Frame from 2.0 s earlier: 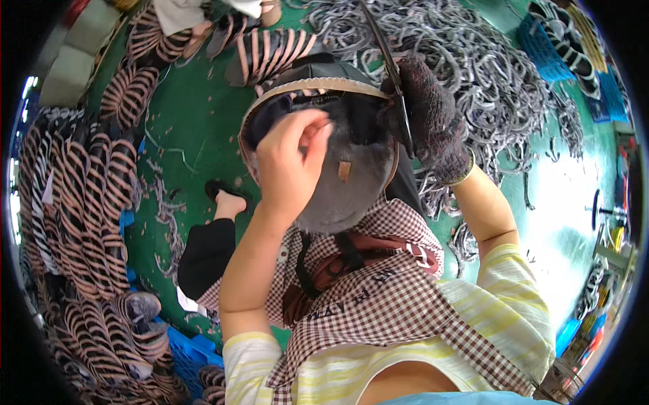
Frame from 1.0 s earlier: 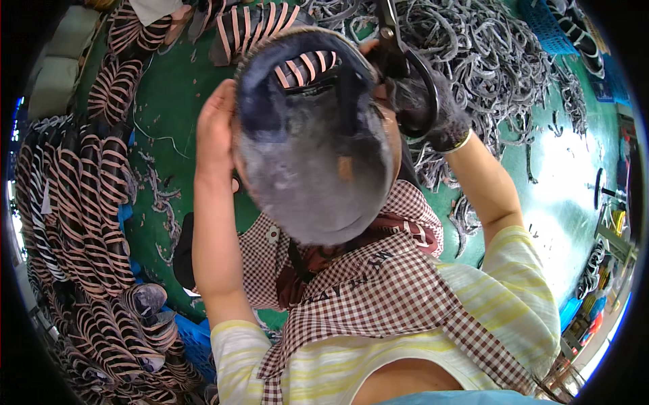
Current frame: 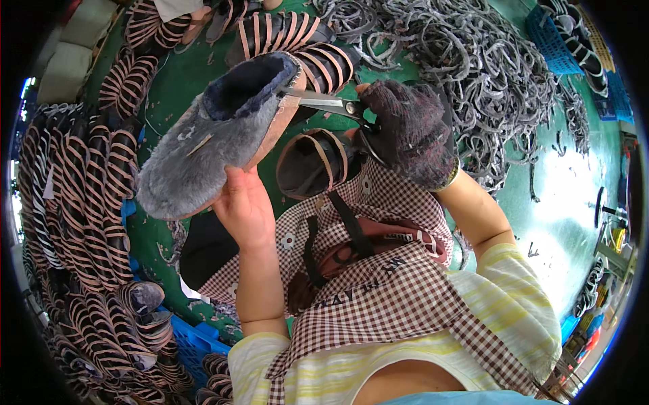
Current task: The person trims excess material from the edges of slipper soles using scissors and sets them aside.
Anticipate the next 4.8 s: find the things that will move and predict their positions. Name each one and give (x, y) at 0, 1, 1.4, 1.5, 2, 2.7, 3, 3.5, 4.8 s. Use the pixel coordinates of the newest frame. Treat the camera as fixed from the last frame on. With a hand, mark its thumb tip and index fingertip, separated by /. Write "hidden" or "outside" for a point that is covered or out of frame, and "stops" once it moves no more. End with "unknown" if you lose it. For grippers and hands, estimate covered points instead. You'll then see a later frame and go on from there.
black-handled scissors: (350, 108) (346, 139) (325, 130) (313, 140) (309, 152) (312, 154) (312, 158) (318, 156) (370, 170)
black slipper upper with gray fur lining: (221, 137) (222, 132) (233, 150) (227, 152) (237, 150) (266, 149) (264, 147) (269, 147) (300, 157)
left hand: (226, 168)/(209, 138) (239, 182)/(223, 157) (195, 177)/(200, 161) (199, 183)/(208, 169) (240, 171)/(250, 172) (228, 146)/(253, 152) (223, 141)/(240, 137) (280, 163)/(286, 159) (238, 177)/(244, 157)
right hand: (361, 128)/(366, 91) (366, 162)/(350, 123) (343, 146)/(329, 106) (335, 156)/(318, 115) (332, 171)/(318, 135) (327, 178)/(320, 140) (320, 185)/(315, 141) (337, 170)/(325, 144) (388, 197)/(379, 157)

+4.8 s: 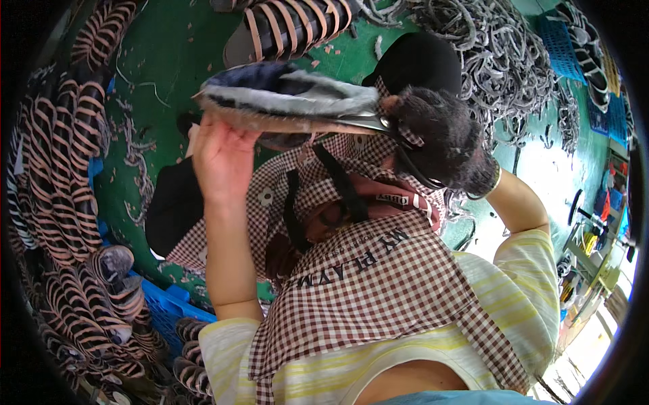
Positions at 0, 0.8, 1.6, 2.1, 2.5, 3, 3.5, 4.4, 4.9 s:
black-handled scissors: (377, 123) (345, 98) (319, 97) (330, 69) (312, 77) (310, 65) (334, 11) outside (327, 24)
black slipper upper with gray fur lining: (289, 99) (257, 77) (209, 70) (250, 121) (258, 102) (256, 97) (189, 139) (208, 85) (243, 120)
left hand: (211, 121)/(221, 97) (206, 110)/(217, 83) (250, 123)/(256, 100) (246, 133)/(260, 110) (260, 142)/(271, 115) (273, 137)/(287, 115) (152, 128)/(161, 122) (161, 77)/(168, 74) (274, 109)/(268, 116)
right hand: (393, 156)/(390, 109) (364, 138)/(367, 88) (336, 138)/(334, 72) (353, 112)/(342, 56) (335, 99)/(325, 56) (344, 81)/(324, 37) (357, 23)/outside (284, 28)/(272, 3) (306, 24)/(296, 4)

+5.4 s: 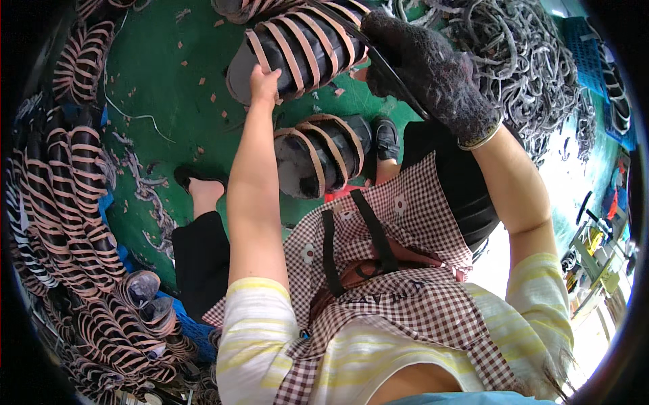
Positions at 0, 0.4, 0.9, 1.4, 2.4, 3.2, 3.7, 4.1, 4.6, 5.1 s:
black-handled scissors: (373, 51) (341, 61) (400, 100) (413, 213) (472, 94) (504, 127) (493, 111) (534, 111) (497, 68) (417, 161)
black slipper upper with gray fur lining: (253, 69) (272, 143) (354, 305) (360, 260) (514, 293) (372, 242) (367, 258) (390, 306) (354, 290) (259, 286)
left hand: (275, 71)/(266, 67) (247, 159)/(240, 129) (277, 226)/(262, 185) (249, 148)/(268, 111) (371, 138)/(369, 132) (172, 184)/(190, 141) (163, 210)/(178, 163) (165, 148)/(192, 107) (294, 217)/(296, 184) (266, 273)/(262, 263)
right hand: (373, 74)/(368, 42) (362, 82)/(356, 37) (412, 133)/(426, 90) (448, 193)/(443, 201) (469, 114)/(473, 84) (507, 133)/(539, 112) (509, 124)/(532, 97) (463, 187)/(461, 131) (428, 117)/(437, 64) (422, 184)/(446, 152)

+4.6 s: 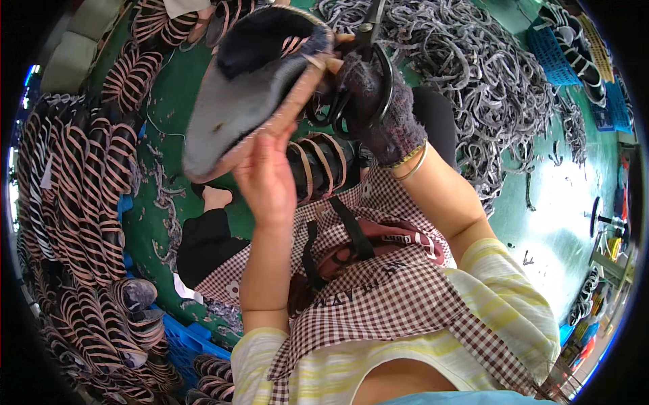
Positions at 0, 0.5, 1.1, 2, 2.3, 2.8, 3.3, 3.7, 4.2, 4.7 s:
black-handled scissors: (367, 36) (345, 115) (337, 133) (342, 139) (333, 137) (330, 144) (327, 157) (327, 165) (328, 158) (342, 99)
black slipper upper with gray fur lining: (259, 93) (221, 154) (237, 142) (249, 139) (250, 136) (253, 129) (266, 129) (278, 148) (263, 139) (253, 131)
left hand: (258, 139)/(262, 117) (234, 186)/(231, 166) (205, 184)/(203, 161) (217, 174)/(220, 154) (225, 173)/(232, 153) (266, 162)/(277, 154) (310, 153)/(311, 152) (218, 124)/(235, 129) (252, 154)/(261, 146) (277, 166)/(277, 159)
right hand: (333, 73)/(337, 50) (358, 137)/(363, 103) (365, 151)/(345, 111) (361, 169)/(345, 119) (352, 162)/(340, 119) (337, 169)/(328, 118) (321, 158)/(313, 115) (328, 177)/(315, 134) (332, 164)/(324, 136) (325, 123)/(317, 109)

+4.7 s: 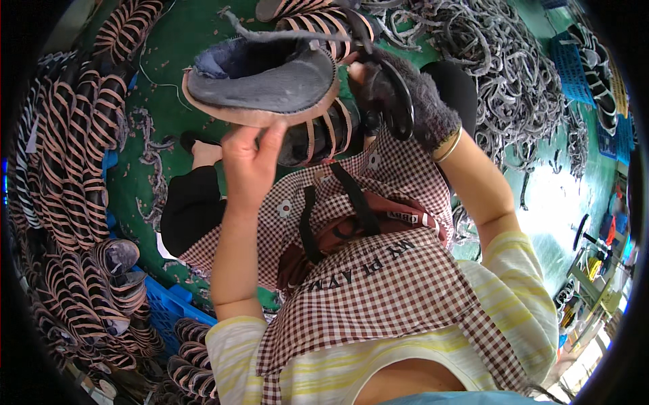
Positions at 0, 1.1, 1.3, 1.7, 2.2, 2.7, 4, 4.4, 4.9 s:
black-handled scissors: (373, 59) (347, 128) (352, 115) (333, 119) (327, 115) (352, 97) (307, 75) (358, 38) (353, 46)
black slipper upper with gray fur lining: (262, 81) (256, 106) (259, 105) (260, 104) (265, 101) (293, 112) (275, 186) (279, 164) (296, 78)
left hand: (285, 125)/(286, 117) (186, 133)/(189, 109) (199, 132)/(202, 108) (232, 131)/(238, 114) (262, 139)/(266, 119) (277, 145)/(282, 132) (212, 137)/(217, 144) (202, 108)/(221, 96) (258, 57)/(273, 59)
right hand: (350, 83)/(341, 66) (366, 145)/(356, 106) (370, 136)/(362, 102) (350, 137)/(349, 100) (340, 154)/(338, 106) (359, 123)/(351, 82) (331, 42)/(306, 23) (334, 47)/(315, 38) (322, 48)/(319, 31)

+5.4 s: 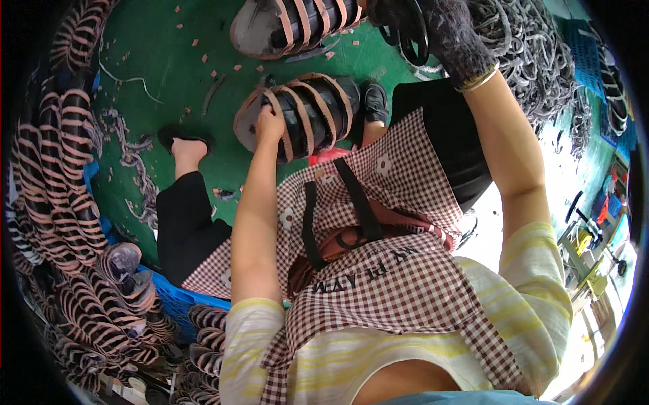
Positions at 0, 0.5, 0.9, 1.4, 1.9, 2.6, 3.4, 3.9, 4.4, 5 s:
black-handled scissors: (408, 28) (364, 1) (306, 69) (357, 145) (415, 87) (398, 78) (481, 56) (487, 58) (490, 39) (404, 124)
black slipper upper with gray fur lining: (266, 122) (260, 138) stops
black slipper upper with gray fur lining: (264, 27) (262, 18) (205, 108) (275, 368) (284, 326) (348, 245) (460, 207) (480, 240) (489, 334) outside
left hand: (275, 103)/(269, 103) (252, 44)/(249, 42) (205, 70)/(192, 70) (211, 142)/(209, 107) (268, 183)/(262, 156) (307, 235)/(306, 220) (375, 79)/(370, 72) (255, 88)/(268, 74) (312, 165)/(329, 120) (243, 220)/(224, 194)
right hand: (372, 18)/outside (357, 6)/outside (333, 62)/(307, 35) (384, 132)/(369, 111) (424, 121)/(428, 77) (424, 114)/(432, 67) (468, 82)/(465, 43) (463, 100)/(462, 50) (439, 61)/(449, 22) (410, 152)/(436, 116)

